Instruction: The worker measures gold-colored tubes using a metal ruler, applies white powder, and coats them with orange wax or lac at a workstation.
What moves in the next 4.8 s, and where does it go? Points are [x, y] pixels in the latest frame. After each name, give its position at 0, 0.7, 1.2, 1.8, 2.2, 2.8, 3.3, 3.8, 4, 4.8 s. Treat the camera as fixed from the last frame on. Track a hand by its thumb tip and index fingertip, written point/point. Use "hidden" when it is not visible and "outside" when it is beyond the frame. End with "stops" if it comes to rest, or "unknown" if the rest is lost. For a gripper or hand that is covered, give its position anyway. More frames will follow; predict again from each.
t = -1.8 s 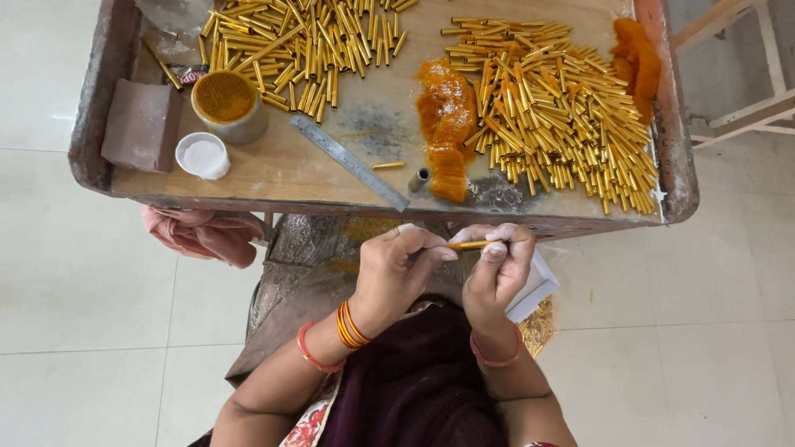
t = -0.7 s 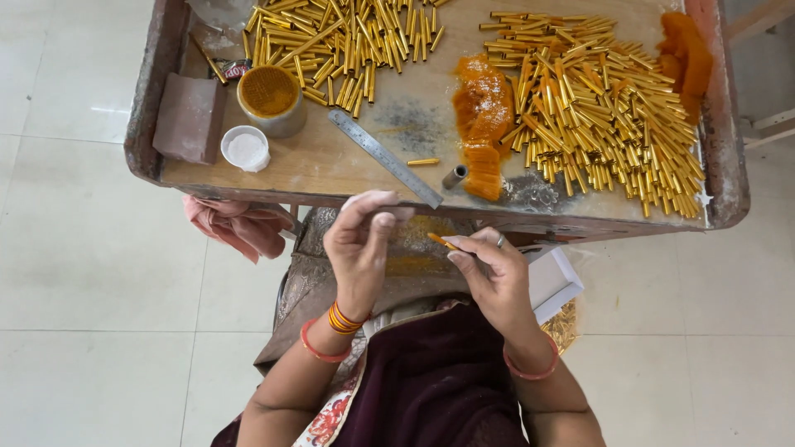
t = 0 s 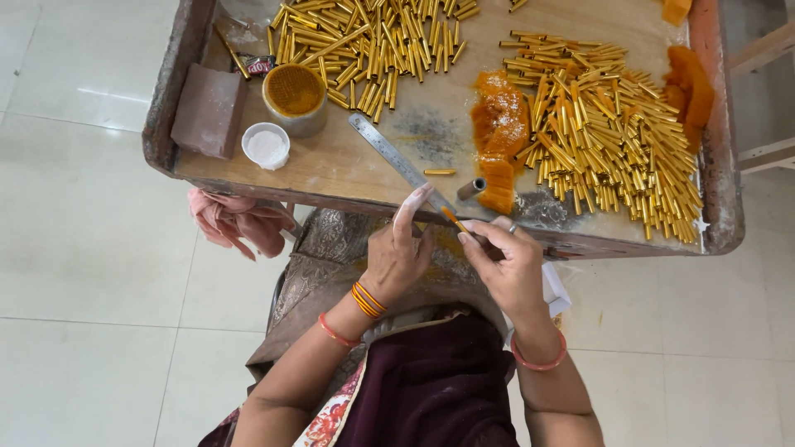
gold tube: [439, 171] [439, 171] [447, 169] [496, 249] [494, 255] [464, 218] [458, 249] stops
small piece of orange wax: hidden hidden hidden hidden hidden [481, 228] [477, 262] [502, 247] [499, 249] hidden
left hand: [428, 229]/[414, 191] [431, 227]/[415, 188] [444, 168]/[438, 157] [489, 251]/[495, 207] [483, 263]/[493, 221] [466, 240]/[473, 214] [460, 244]/[468, 249] [454, 250]/[458, 236] stops
right hand: [465, 235]/[467, 220] [458, 234]/[459, 217] [522, 179]/[525, 170] [508, 177]/[513, 172] [508, 175]/[515, 171] [495, 239]/[497, 234] [463, 264]/[475, 248] [496, 247]/[495, 242] [493, 248]/[494, 241] [471, 255]/[477, 242]

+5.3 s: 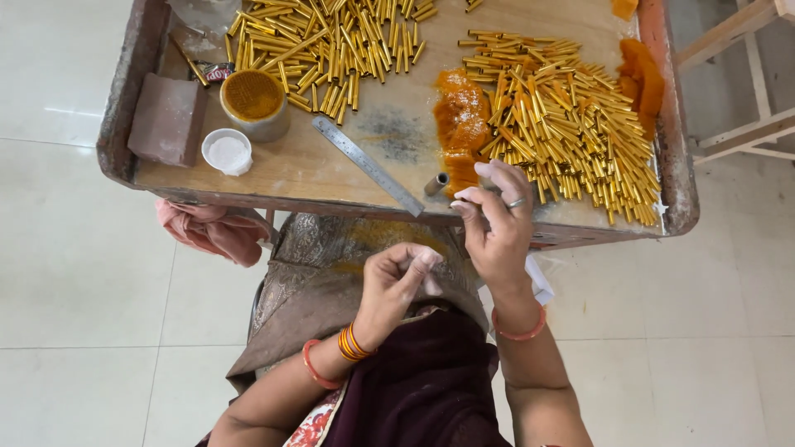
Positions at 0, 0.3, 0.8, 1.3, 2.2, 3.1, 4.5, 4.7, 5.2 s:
gold tube: [457, 202] [454, 263] [482, 255] [459, 255] [450, 270] [448, 250] [481, 175] hidden hidden
left hand: [427, 258]/[436, 259] [434, 233]/[457, 244] [471, 270]/[462, 248] [455, 257]/[462, 249] [451, 271]/[456, 253] [430, 252]/[434, 243] [379, 193]/[375, 170] [374, 128]/[367, 104] [379, 119]/[378, 116]
right hand: [451, 200]/[459, 192] [451, 251]/[455, 248] [502, 254]/[502, 248] [469, 267]/[481, 260] [466, 244]/[465, 245] [452, 259]/[455, 241] [470, 177]/[485, 167] [446, 188]/[459, 173] [441, 188]/[459, 172]

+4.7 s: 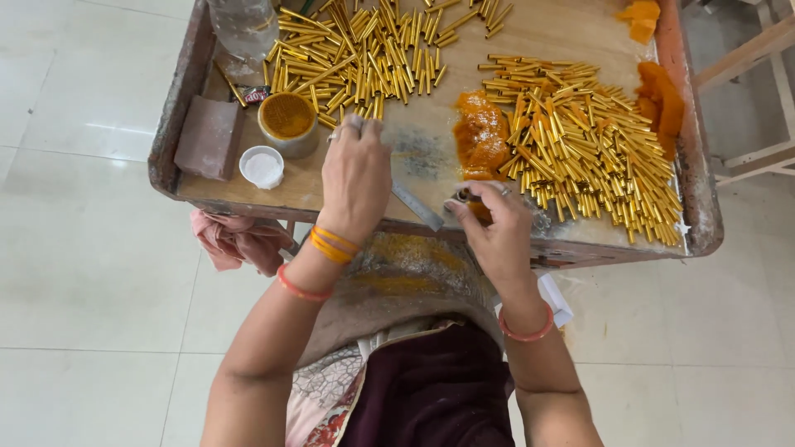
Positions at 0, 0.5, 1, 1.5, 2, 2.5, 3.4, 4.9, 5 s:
gold tube: hidden hidden hidden hidden hidden [479, 271] [448, 275] [440, 241] [438, 240]
gold tube: hidden hidden [412, 123] [421, 185] [414, 188] stops
left hand: [384, 148]/[378, 125] [389, 139]/[388, 136] [406, 134]/[407, 99] [416, 192]/[409, 188] [448, 276]/[479, 295] [467, 272]/[474, 248] [448, 280]/[452, 275] [415, 247]/[396, 214] [415, 247]/[395, 215]
right hand: [452, 203]/[463, 188] [446, 203]/[464, 188] [448, 209]/[465, 191] [440, 212]/[454, 195] [448, 207]/[457, 190] [495, 273]/[496, 260] [459, 292]/[466, 281] [442, 249]/[442, 236] [440, 250]/[440, 235]

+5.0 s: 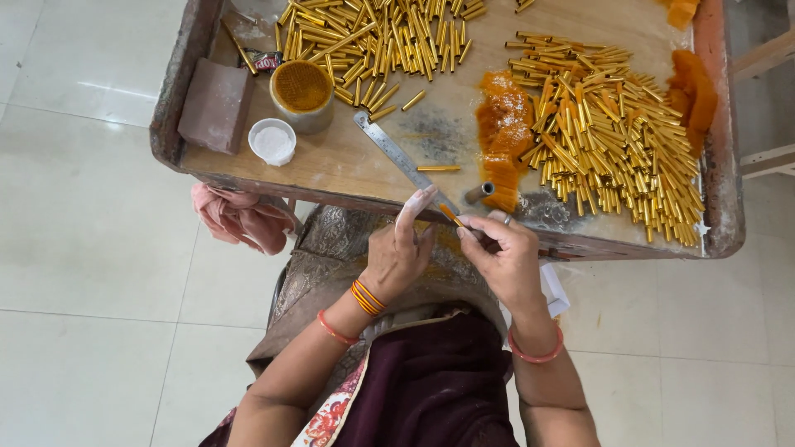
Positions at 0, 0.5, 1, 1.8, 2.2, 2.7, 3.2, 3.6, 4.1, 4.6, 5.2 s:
gold tube: [442, 168] [442, 168] [442, 168] [469, 126] [451, 141] [461, 161] [481, 225] [469, 251] [468, 254] [474, 258] [463, 255]
small piece of orange wax: hidden hidden hidden hidden hidden hidden [485, 245] [482, 267] [512, 261] [497, 262] hidden
left hand: [432, 228]/[417, 194] [431, 233]/[450, 207] [429, 231]/[455, 206] [454, 145]/[457, 141] [442, 147]/[455, 127] [448, 168]/[442, 114] [477, 254]/[486, 226] [466, 245]/[473, 252] [452, 257]/[452, 231] [460, 259]/[462, 250] [459, 256]/[459, 248]
right hand: [460, 233]/[461, 217] [461, 233]/[463, 220] [465, 227]/[466, 216] [518, 183]/[522, 173] [513, 183]/[518, 176] [523, 182]/[530, 174] [498, 257]/[500, 255] [472, 290]/[490, 254] [505, 261]/[504, 256] [487, 261]/[492, 254] [469, 263]/[474, 239]

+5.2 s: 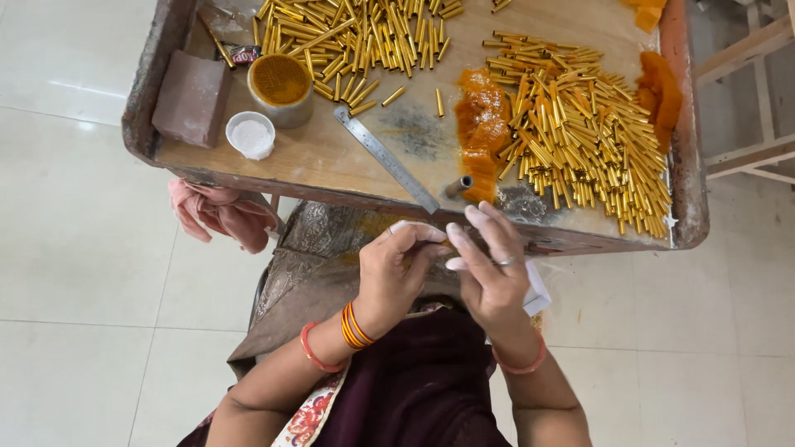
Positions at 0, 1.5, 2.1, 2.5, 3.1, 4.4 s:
gold tube: [442, 243] [482, 241] [460, 234] [471, 228] [453, 228] [457, 246]
left hand: [439, 246]/[439, 237] [459, 263]/[453, 238] [454, 241]/[459, 233] [464, 238]/[473, 198] [443, 236]/[447, 200] [438, 245]/[444, 236]
right hand: [449, 252]/[452, 227] [497, 232]/[497, 230] [485, 187]/[490, 179] [488, 181]/[488, 175] [475, 246]/[476, 239] [471, 257]/[480, 252]

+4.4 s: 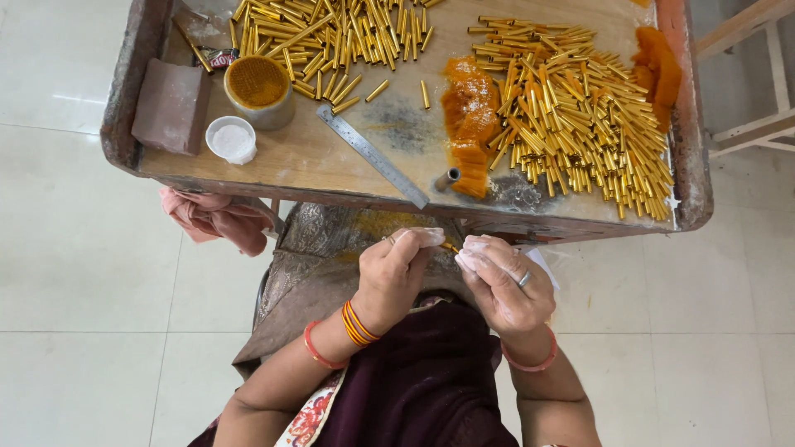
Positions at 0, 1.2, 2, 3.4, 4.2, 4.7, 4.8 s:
gold tube: [447, 246] hidden [469, 249] [469, 223] hidden hidden hidden
gold tube: [425, 94] [425, 94] [425, 94] [425, 94] [425, 94] [421, 110] [421, 114]
left hand: [430, 245]/[435, 236] [422, 248]/[435, 252] [453, 271]/[443, 240] [453, 248]/[442, 221] [417, 124]/[422, 115] [438, 96]/[439, 76] [439, 106]/[440, 85]
right hand: [461, 256]/[469, 251] [459, 196]/[467, 190] [490, 246]/[488, 240] [490, 215]/[489, 211] [449, 187]/[467, 158] [452, 181]/[467, 162] [447, 183]/[462, 164]

